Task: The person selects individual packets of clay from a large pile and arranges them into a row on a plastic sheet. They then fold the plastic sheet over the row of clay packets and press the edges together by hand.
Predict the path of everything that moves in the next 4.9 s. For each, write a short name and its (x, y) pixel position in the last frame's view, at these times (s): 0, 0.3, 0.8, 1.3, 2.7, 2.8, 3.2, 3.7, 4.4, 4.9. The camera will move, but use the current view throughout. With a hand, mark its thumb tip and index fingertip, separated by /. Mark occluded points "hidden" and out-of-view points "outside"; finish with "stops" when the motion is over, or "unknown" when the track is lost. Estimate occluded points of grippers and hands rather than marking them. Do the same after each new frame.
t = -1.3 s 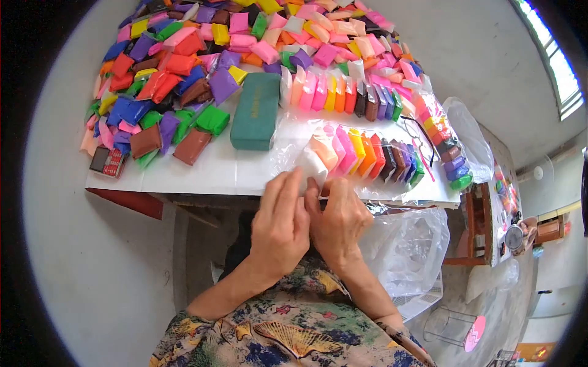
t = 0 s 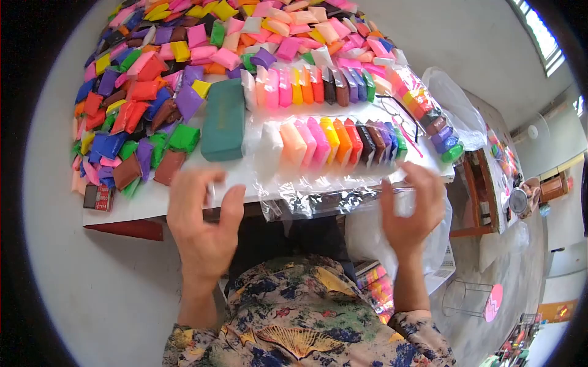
row of colorful clay packets: (336, 143) (336, 143) (351, 140) (342, 139) (340, 139) (338, 137) (337, 133) (335, 133) (331, 134) (330, 137)
left hand: (239, 188)/(220, 174) (320, 176)/(318, 107) (329, 164)/(331, 105) (352, 163)/(363, 115) (323, 161)/(333, 114) (322, 159)/(331, 116) (320, 159)/(322, 112) (298, 161)/(309, 112) (256, 182)/(230, 155) (263, 172)/(250, 166)
right hand: (383, 182)/(401, 162) (380, 172)/(409, 117) (378, 166)/(409, 118) (368, 159)/(390, 119) (345, 159)/(360, 112) (345, 158)/(360, 113) (338, 157)/(355, 111) (332, 157)/(352, 109) (315, 163)/(323, 98) (281, 163)/(291, 108)

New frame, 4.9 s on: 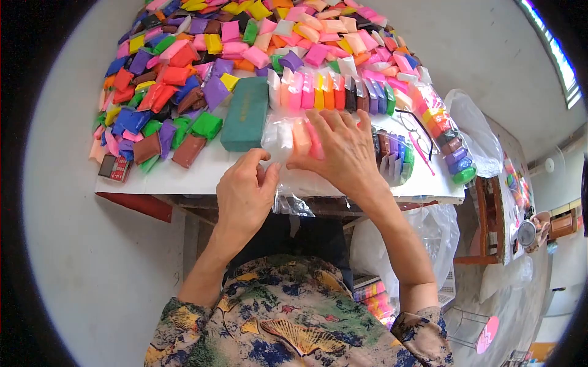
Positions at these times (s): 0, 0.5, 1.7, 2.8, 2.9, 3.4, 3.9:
left hand: (277, 168)/(265, 160) (258, 160)/(245, 140) (314, 160)/(334, 113) (335, 164)/(363, 135) (332, 158)/(362, 136) (329, 157)/(360, 141) (331, 156)/(357, 147)
right hand: (295, 161)/(311, 111) (396, 180)/(413, 125) (388, 176)/(412, 133) (374, 165)/(379, 143) (376, 166)/(379, 144) (347, 229)/(354, 199) (366, 196)/(365, 186)

